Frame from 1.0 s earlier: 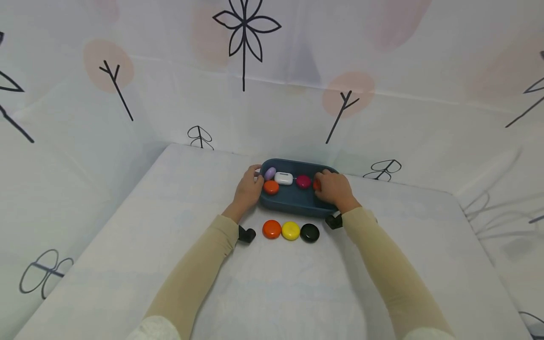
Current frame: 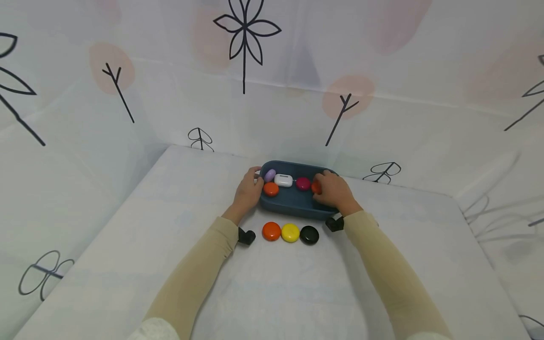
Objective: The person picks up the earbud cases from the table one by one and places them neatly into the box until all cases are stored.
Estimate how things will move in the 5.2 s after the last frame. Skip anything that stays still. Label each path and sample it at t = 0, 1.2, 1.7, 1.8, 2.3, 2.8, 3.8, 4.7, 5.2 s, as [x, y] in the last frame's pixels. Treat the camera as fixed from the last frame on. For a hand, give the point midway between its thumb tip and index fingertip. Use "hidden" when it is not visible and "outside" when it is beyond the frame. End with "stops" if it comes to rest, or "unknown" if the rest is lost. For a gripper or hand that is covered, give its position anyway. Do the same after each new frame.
round orange earbud case: [318, 188] [321, 189] [323, 194] [324, 196] [330, 207] [333, 220] [330, 235] stops
right hand: [323, 189] [325, 191] [327, 197] [328, 199] [333, 211] [336, 223] [333, 238] [332, 239] [332, 229]

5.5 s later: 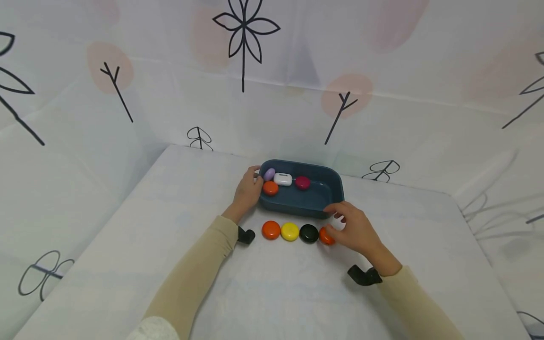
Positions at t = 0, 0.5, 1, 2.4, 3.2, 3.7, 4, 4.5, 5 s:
right hand: [334, 220] [332, 207] [325, 195] [310, 177] [308, 179] [308, 181] [309, 181] [309, 177] [309, 174]

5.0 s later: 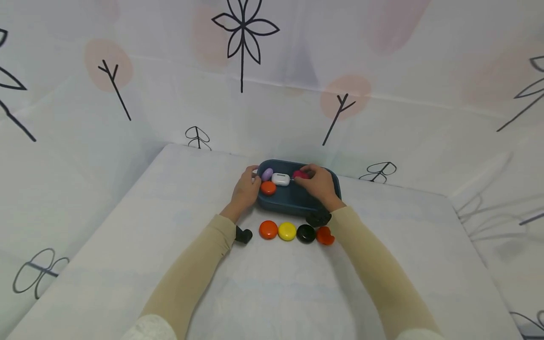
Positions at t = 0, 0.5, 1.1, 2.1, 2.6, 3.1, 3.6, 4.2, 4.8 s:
round magenta earbud case: [300, 176] [298, 181] [287, 197] [274, 240] [271, 246] stops
right hand: [307, 174] [304, 180] [292, 197] [279, 243] [276, 250] [276, 251] [277, 252] [283, 229] [287, 210]

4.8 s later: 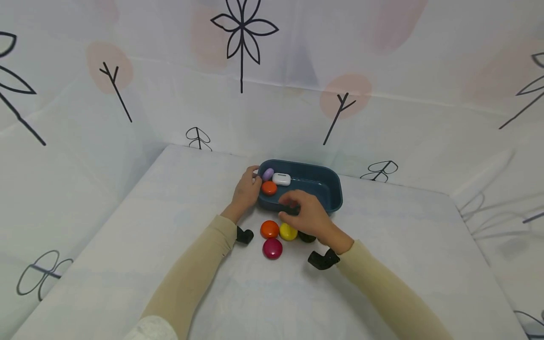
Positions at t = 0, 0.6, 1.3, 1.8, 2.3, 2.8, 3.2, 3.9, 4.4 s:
right hand: [288, 210] [288, 194] [283, 186] [277, 185] stops

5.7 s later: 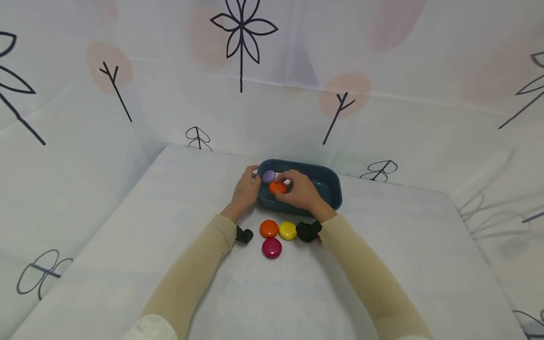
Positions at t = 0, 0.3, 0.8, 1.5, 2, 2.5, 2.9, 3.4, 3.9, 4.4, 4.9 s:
round orange earbud case: [278, 189] [278, 195] [281, 205] [290, 234] [290, 246] stops
right hand: [283, 189] [284, 196] [288, 208] [295, 238] [295, 251] [295, 256] [295, 255] [295, 252] [298, 236] [301, 221] [303, 207]

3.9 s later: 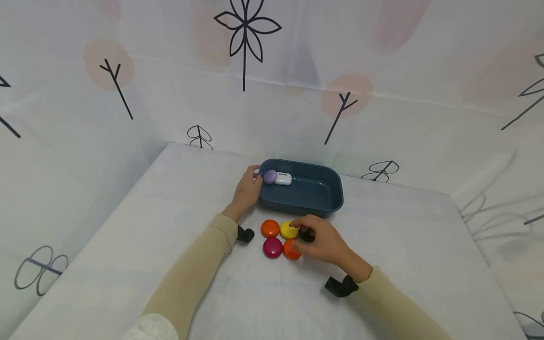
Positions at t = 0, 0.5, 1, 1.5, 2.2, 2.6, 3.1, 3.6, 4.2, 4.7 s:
right hand: [300, 236] [303, 221] [305, 208] [299, 197] [286, 182] [282, 178] stops

